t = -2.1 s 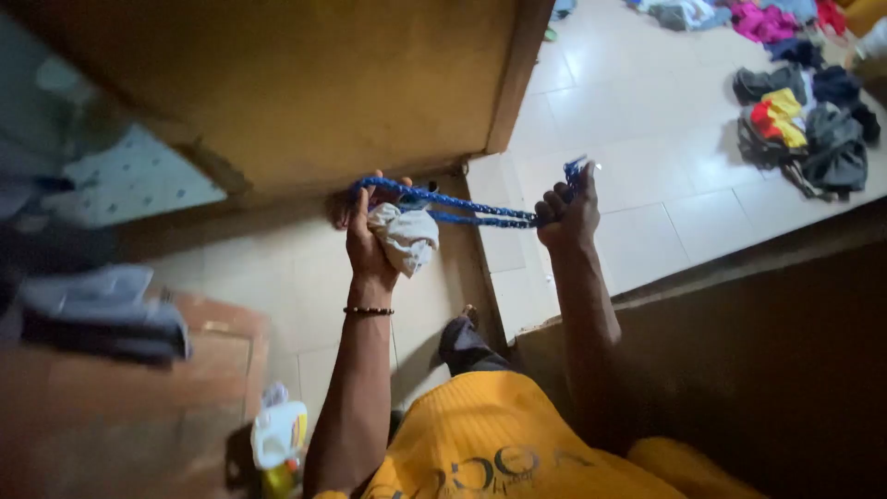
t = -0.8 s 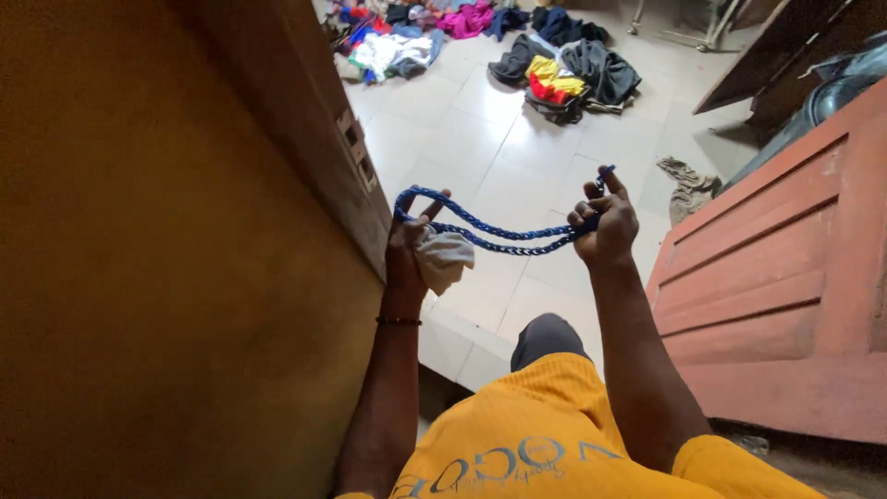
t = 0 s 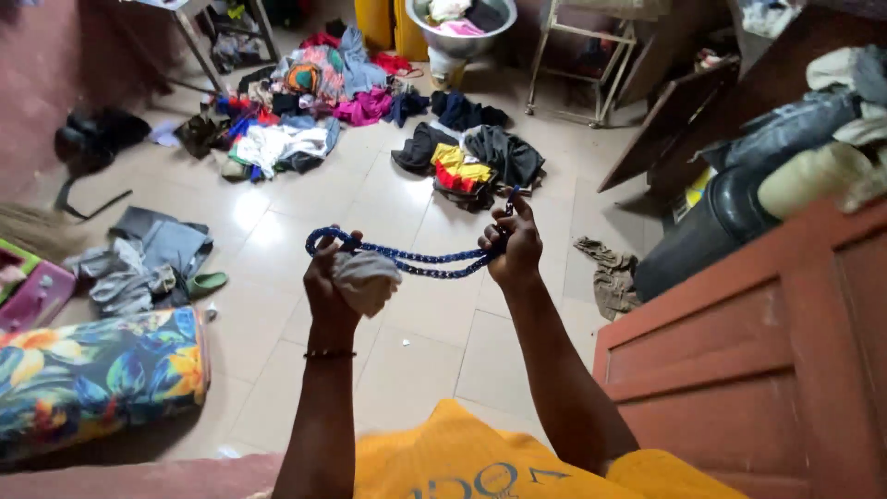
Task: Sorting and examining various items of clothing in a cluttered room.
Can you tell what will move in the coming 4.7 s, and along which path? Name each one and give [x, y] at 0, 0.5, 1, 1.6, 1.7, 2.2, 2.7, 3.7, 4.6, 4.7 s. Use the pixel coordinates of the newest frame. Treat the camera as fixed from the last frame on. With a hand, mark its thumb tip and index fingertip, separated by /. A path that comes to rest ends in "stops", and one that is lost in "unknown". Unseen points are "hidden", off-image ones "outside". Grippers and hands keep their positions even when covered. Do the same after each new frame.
blue braided rope: [423, 263] [373, 226] [270, 160] [211, 88] [204, 69] [149, 41] outside outside outside outside
small off-white rag: [366, 280] [325, 235] [213, 180] [177, 120] [169, 103] [90, 18] outside outside outside outside
left hand: [333, 243]/[336, 227] [285, 200]/[298, 195] [180, 147]/[191, 139] [139, 93]/[152, 94] [130, 77]/[143, 77] outside/[54, 0] outside outside outside outside
right hand: [504, 221]/[510, 190] [452, 163]/[449, 186] [338, 107]/[342, 88] [267, 3]/[261, 28] outside/[237, 5] [202, 35]/[200, 47] outside outside outside outside

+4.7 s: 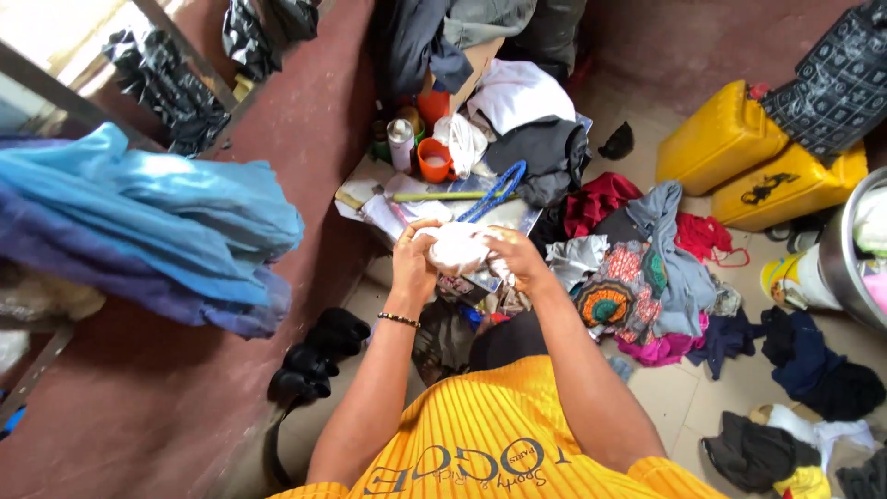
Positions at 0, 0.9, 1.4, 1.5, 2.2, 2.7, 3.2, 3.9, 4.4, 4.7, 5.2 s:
small off-white rag: [456, 247] [437, 170] [429, 174] [432, 137] [370, 68] [396, 60] [427, 12] [482, 35] [469, 62] [493, 66] [437, 109]
dark navy garment: [420, 49] [420, 49] outside outside outside outside [443, 38] outside stops
gray fabric bag with handles: [488, 18] [488, 18] [488, 18] [488, 18] [489, 5] outside outside outside [525, 10] [508, 20] [516, 75]
left hand: [434, 239]/[434, 222] [430, 177]/[419, 158] [437, 92]/[394, 80] [444, 70]/[417, 54] [315, 0]/outside outside outside outside outside outside [479, 76]/[452, 79]
right hand: [479, 241]/[469, 234] [455, 49]/[453, 22] outside outside [472, 75]/[475, 49] outside outside outside outside outside outside

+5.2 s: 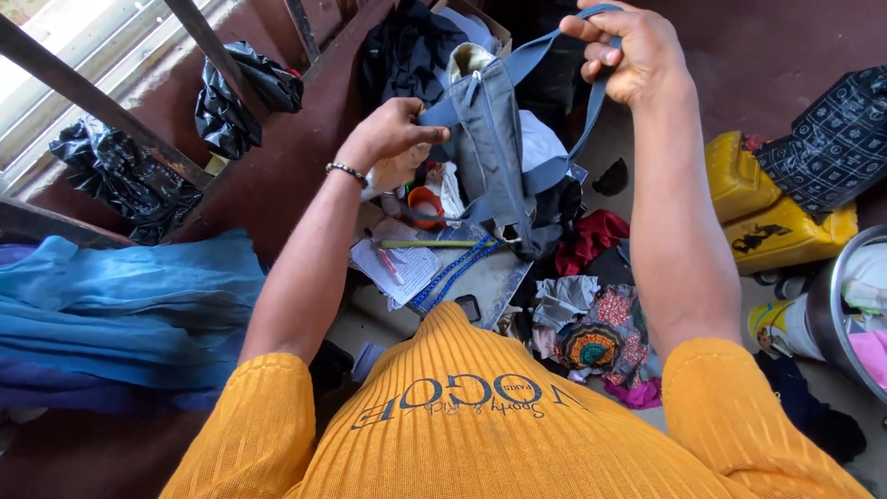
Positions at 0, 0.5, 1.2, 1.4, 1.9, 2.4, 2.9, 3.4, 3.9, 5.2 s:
small off-white rag: [395, 169] [468, 183] [468, 251] [413, 245] [345, 282] [361, 289] [380, 281] [473, 308] outside outside
gray fabric bag with handles: [489, 146] [518, 143] [484, 192] [441, 193] [259, 257] [298, 218] [369, 223] [590, 393] outside outside
left hand: [445, 143]/[419, 136] [489, 116]/[506, 93] [475, 189]/[489, 177] [406, 172]/[417, 166] [317, 246]/[271, 198] [328, 234]/[326, 216] [352, 224]/[337, 194] [484, 287]/[480, 271] outside outside
right hand: [599, 17]/[587, 1] [508, 107]/[503, 51] [461, 108]/[442, 74] [447, 87]/[446, 74] [327, 214]/[310, 215] [340, 250]/[329, 232] [438, 198]/[435, 193] [607, 311]/[625, 306] outside outside

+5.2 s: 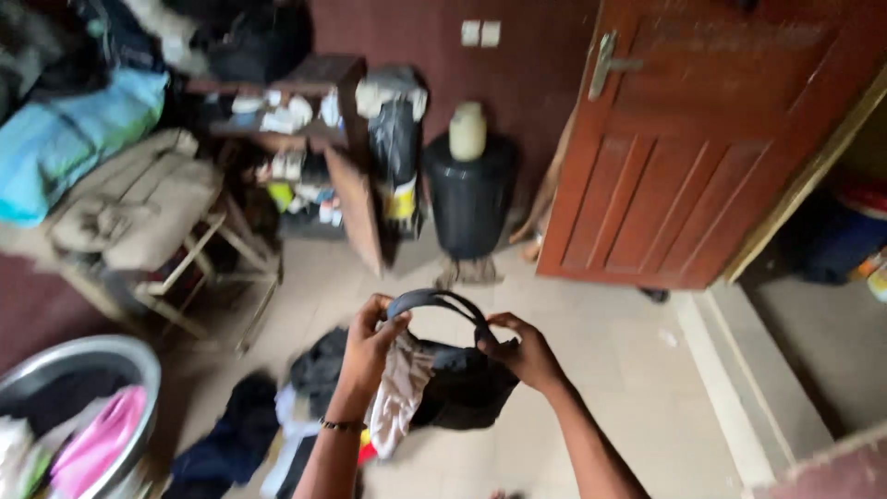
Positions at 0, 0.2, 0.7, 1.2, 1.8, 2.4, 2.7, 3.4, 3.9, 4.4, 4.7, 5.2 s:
small off-white rag: [399, 388] [438, 341] [473, 241] [400, 182] [370, 137] [344, 127] [318, 151] [314, 127] [333, 75] [359, 119] [350, 99] [341, 96]
gray fabric bag with handles: [460, 381] [502, 331] [535, 204] [440, 141] [400, 112] [382, 86] [360, 85] [351, 72] [368, 41] [383, 74] [390, 70] [389, 59]
left hand: [408, 316]/[401, 318] [430, 270]/[428, 271] [484, 200]/[469, 197] [406, 143]/[399, 154] [356, 105]/[355, 108] [327, 98]/[325, 101] [312, 126]/[309, 126] [317, 121]/[322, 115] [332, 40]/[335, 38] [370, 89]/[362, 83] [376, 105]/[373, 94] [323, 74]/[330, 71]
right hand: [481, 342]/[488, 323] [506, 288]/[510, 283] [537, 159]/[538, 163] [460, 120]/[464, 123] [426, 134]/[426, 127] [395, 113]/[398, 109] [370, 88]/[369, 83] [376, 71]/[379, 62] [399, 46]/[407, 35] [400, 86]/[411, 81] [385, 106]/[392, 99] [361, 96]/[359, 98]

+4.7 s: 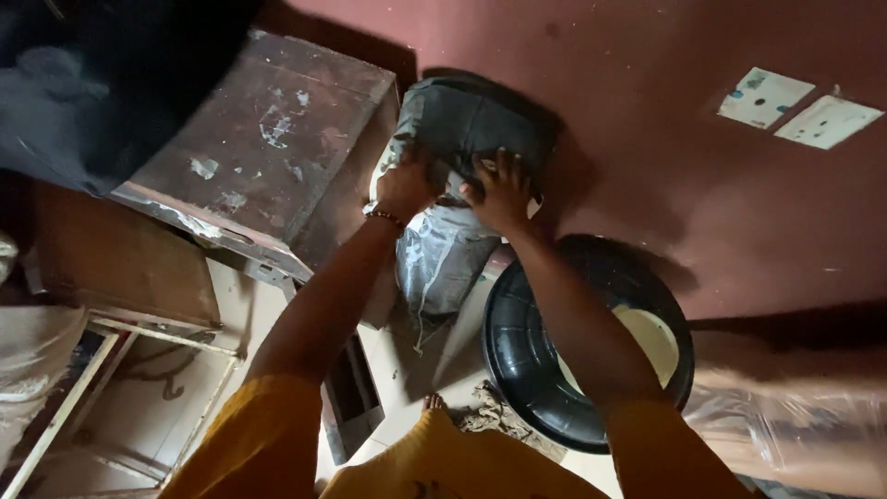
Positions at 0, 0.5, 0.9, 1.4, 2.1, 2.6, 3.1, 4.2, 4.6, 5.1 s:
small off-white rag: [388, 173] [363, 254] [281, 438] outside outside outside hidden hidden hidden hidden
gray fabric bag with handles: [478, 128] [489, 198] [489, 198] hidden hidden hidden hidden hidden hidden hidden
left hand: [442, 188]/[437, 153] [316, 212]/[335, 199] [192, 491]/[199, 483] outside outside unknown
right hand: [460, 187]/[474, 156] [410, 244]/[406, 229] [304, 381]/[287, 392] outside outside outside unknown

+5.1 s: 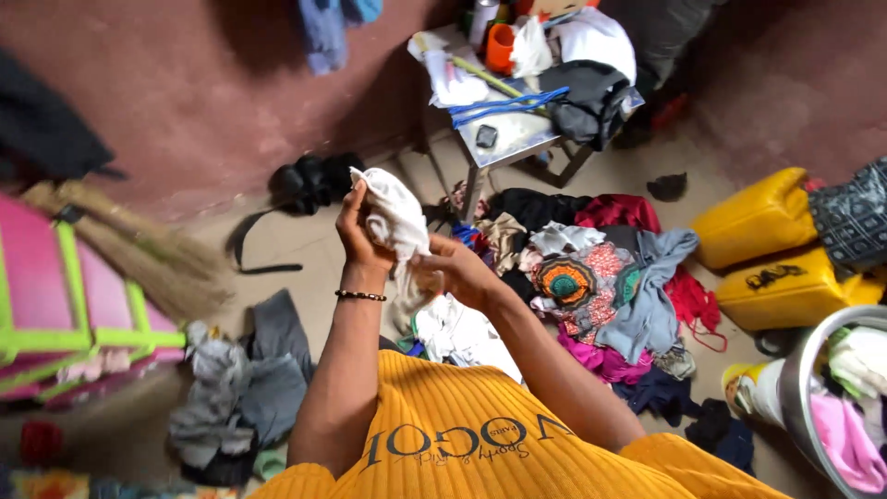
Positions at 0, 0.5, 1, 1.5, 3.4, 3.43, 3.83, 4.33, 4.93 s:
small off-white rag: [398, 222] [426, 107] [466, 52] [546, 38] hidden hidden hidden hidden hidden
black ribbed garment: [588, 100] [588, 100] [588, 100] [588, 100] [480, 75] [479, 75] [484, 67] [397, 103] [383, 152]
white garment: [596, 42] [596, 42] [596, 42] [596, 42] [602, 69] [603, 66] [597, 13] [445, 65] [432, 87]
left hand: [357, 186]/[372, 183] [392, 93]/[411, 81] [435, 30]/[449, 5] [538, 31]/[546, 27] outside outside outside outside [384, 51]/[398, 41]
right hand: [418, 260]/[407, 250] [470, 119]/[468, 112] [518, 88]/[517, 79] [583, 31]/[584, 20] [647, 18]/[631, 23] [654, 12]/[637, 16] outside [488, 3]/[478, 8] [467, 22]/[446, 26]

